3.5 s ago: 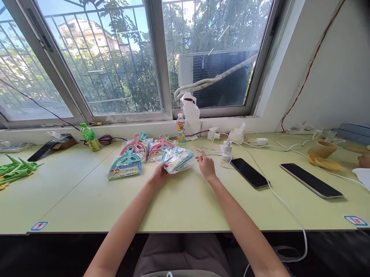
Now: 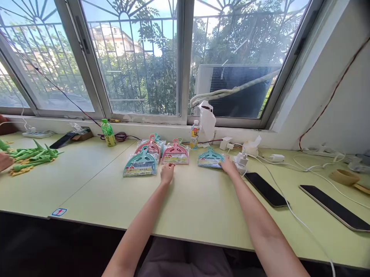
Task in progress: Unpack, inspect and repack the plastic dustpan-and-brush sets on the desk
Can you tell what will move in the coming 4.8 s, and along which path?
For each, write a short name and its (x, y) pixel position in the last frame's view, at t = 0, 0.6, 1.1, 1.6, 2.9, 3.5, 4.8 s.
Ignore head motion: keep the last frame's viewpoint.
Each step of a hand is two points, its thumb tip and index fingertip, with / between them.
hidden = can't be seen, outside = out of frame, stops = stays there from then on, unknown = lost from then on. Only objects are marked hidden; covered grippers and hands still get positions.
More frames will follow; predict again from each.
pink dustpan: (175, 154) (175, 154) (175, 154) (179, 167) (182, 174) (182, 173) (180, 169)
pink brush with white bristles: (175, 152) (175, 152) (175, 152) (178, 164) (181, 170) (181, 170) (179, 166)
colourful paper label card: (175, 159) (175, 159) (175, 159) (180, 173) (184, 180) (184, 180) (179, 179)
clear plastic bag: (175, 155) (175, 155) (175, 155) (179, 170) (182, 175) (182, 175) (180, 171)
left hand: (172, 165)/(174, 167) (179, 170)/(181, 171) (177, 170)/(179, 170) (171, 162)/(167, 159) (177, 166)/(170, 163) (176, 167)/(170, 164) (175, 164)/(174, 164)

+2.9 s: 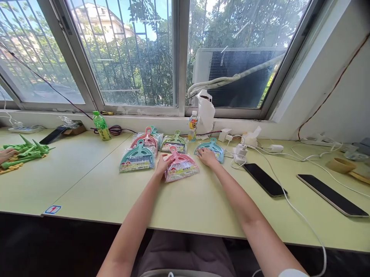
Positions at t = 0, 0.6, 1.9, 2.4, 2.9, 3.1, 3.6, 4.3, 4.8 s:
pink dustpan: (180, 166) (180, 166) (178, 162) (174, 157) (183, 156) (180, 160) (183, 164) (187, 157) (184, 156)
pink brush with white bristles: (179, 162) (179, 162) (177, 158) (172, 154) (180, 154) (177, 158) (180, 163) (184, 155) (181, 155)
colourful paper label card: (182, 172) (183, 172) (177, 172) (179, 162) (190, 161) (189, 164) (194, 167) (197, 161) (194, 160)
clear plastic bag: (180, 168) (180, 167) (178, 164) (175, 160) (179, 155) (171, 155) (166, 161) (149, 167) (148, 174)
left hand: (175, 159)/(168, 155) (174, 160)/(168, 157) (173, 157)/(171, 157) (164, 152)/(167, 150) (164, 149)/(168, 151) (157, 148)/(162, 149) (171, 156)/(169, 155) (139, 152)/(131, 146) (171, 150)/(174, 150)
right hand: (197, 155)/(198, 151) (194, 156)/(197, 150) (178, 170)/(176, 171) (184, 160)/(185, 165) (192, 156)/(194, 154) (190, 157)/(191, 155) (192, 159)/(194, 157) (198, 154)/(200, 153) (195, 153)/(197, 153)

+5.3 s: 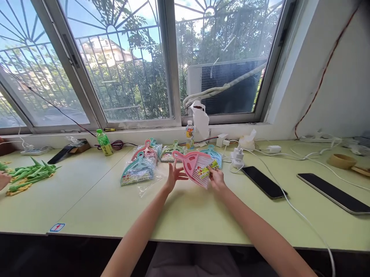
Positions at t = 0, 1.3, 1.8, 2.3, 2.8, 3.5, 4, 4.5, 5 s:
pink dustpan: (198, 168) (195, 179) (195, 178) (181, 160) (187, 181) (192, 192) (204, 201) stops
pink brush with white bristles: (195, 165) (194, 175) (194, 173) (209, 170) (216, 187) (212, 185) (205, 196) (202, 197) (201, 197)
colourful paper label card: (207, 170) (223, 183) stops
left hand: (175, 161)/(182, 159) (187, 169)/(190, 162) (187, 168)/(190, 161) (167, 158)/(170, 155) (178, 167)/(176, 175) (184, 173)/(179, 182) (187, 173)/(186, 171) (187, 179)/(193, 175) (186, 178)/(192, 175)
right hand: (205, 165)/(209, 166) (195, 167)/(197, 169) (194, 166)/(197, 168) (204, 160)/(206, 163) (213, 178)/(217, 177) (204, 174)/(207, 174) (198, 183)/(204, 183) (194, 185)/(199, 186) (194, 184)/(198, 185)

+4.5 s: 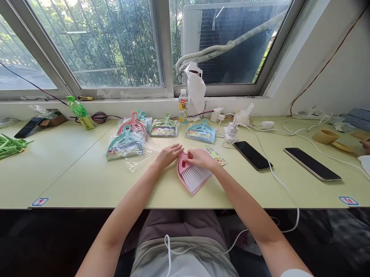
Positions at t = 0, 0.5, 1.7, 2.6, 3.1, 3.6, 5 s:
pink dustpan: (193, 175) (193, 175) (189, 160) (178, 142) (176, 141) (176, 140) (178, 137)
pink brush with white bristles: (191, 171) (191, 170) (187, 157) (175, 140) (174, 139) (174, 138) (175, 135)
colourful paper label card: (216, 155) (216, 155) (216, 155) (211, 156) (209, 154) (207, 157) (187, 140)
left hand: (178, 154)/(184, 150) (176, 153)/(183, 150) (176, 142)/(175, 132) (174, 144)/(172, 139) (173, 143)/(171, 140) (174, 143)/(170, 138) (180, 147)/(177, 136)
right hand: (184, 160)/(189, 160) (184, 159)/(189, 159) (185, 149)/(188, 148) (210, 155)/(213, 154) (211, 156)/(211, 151) (205, 156)/(205, 151) (187, 144)/(186, 143)

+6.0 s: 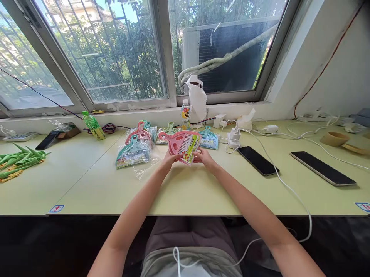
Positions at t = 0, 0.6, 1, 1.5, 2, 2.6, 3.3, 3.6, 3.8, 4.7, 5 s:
pink dustpan: (183, 145) (187, 143) (186, 145) (184, 148) (184, 147) (186, 142) (186, 148) (186, 150) (185, 152) (183, 155) (183, 156)
pink brush with white bristles: (180, 143) (184, 141) (183, 143) (180, 146) (181, 147) (183, 140) (183, 147) (182, 148) (182, 151) (180, 154) (179, 156)
clear plastic bag: (145, 168) (142, 168) (143, 164) (144, 148) (143, 145) (139, 143) (142, 158) (142, 161) (142, 161) (141, 158) (138, 155)
left hand: (185, 154)/(181, 145) (156, 143)/(159, 149) (155, 152)/(153, 153) (158, 147)/(158, 148) (156, 147)/(160, 147) (147, 143)/(134, 141) (163, 153)/(163, 144) (169, 160)/(163, 144) unknown

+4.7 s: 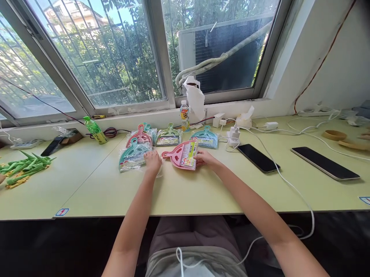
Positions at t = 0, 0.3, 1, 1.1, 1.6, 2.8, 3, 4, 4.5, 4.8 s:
pink dustpan: (183, 155) (183, 156) (183, 155) (183, 154) (184, 152) (182, 152) (183, 151) (184, 150) (189, 142) (189, 141)
pink brush with white bristles: (180, 155) (180, 156) (179, 155) (179, 154) (181, 151) (179, 150) (180, 150) (180, 147) (186, 140) (186, 139)
colourful paper label card: (191, 155) (191, 155) (190, 154) (190, 153) (192, 152) (190, 152) (191, 151) (190, 150) (196, 145) (196, 144)
clear plastic bag: (142, 160) (139, 158) (140, 155) (141, 153) (144, 147) (151, 148) (152, 147) (162, 147) (170, 130) (168, 127)
left hand: (159, 158)/(157, 155) (156, 155)/(155, 154) (155, 151)/(154, 153) (156, 150)/(154, 152) (156, 149)/(157, 146) (163, 151)/(170, 140) (163, 150)/(166, 139) (173, 150)/(178, 144) (173, 149)/(171, 144) (170, 148)/(171, 146)
right hand: (192, 158)/(192, 155) (191, 160)/(191, 156) (192, 158)/(191, 154) (192, 157)/(191, 153) (192, 155)/(192, 150) (190, 156)/(190, 152) (190, 155)/(191, 151) (189, 154)/(191, 151) (195, 149)/(197, 147) (195, 149)/(197, 146)

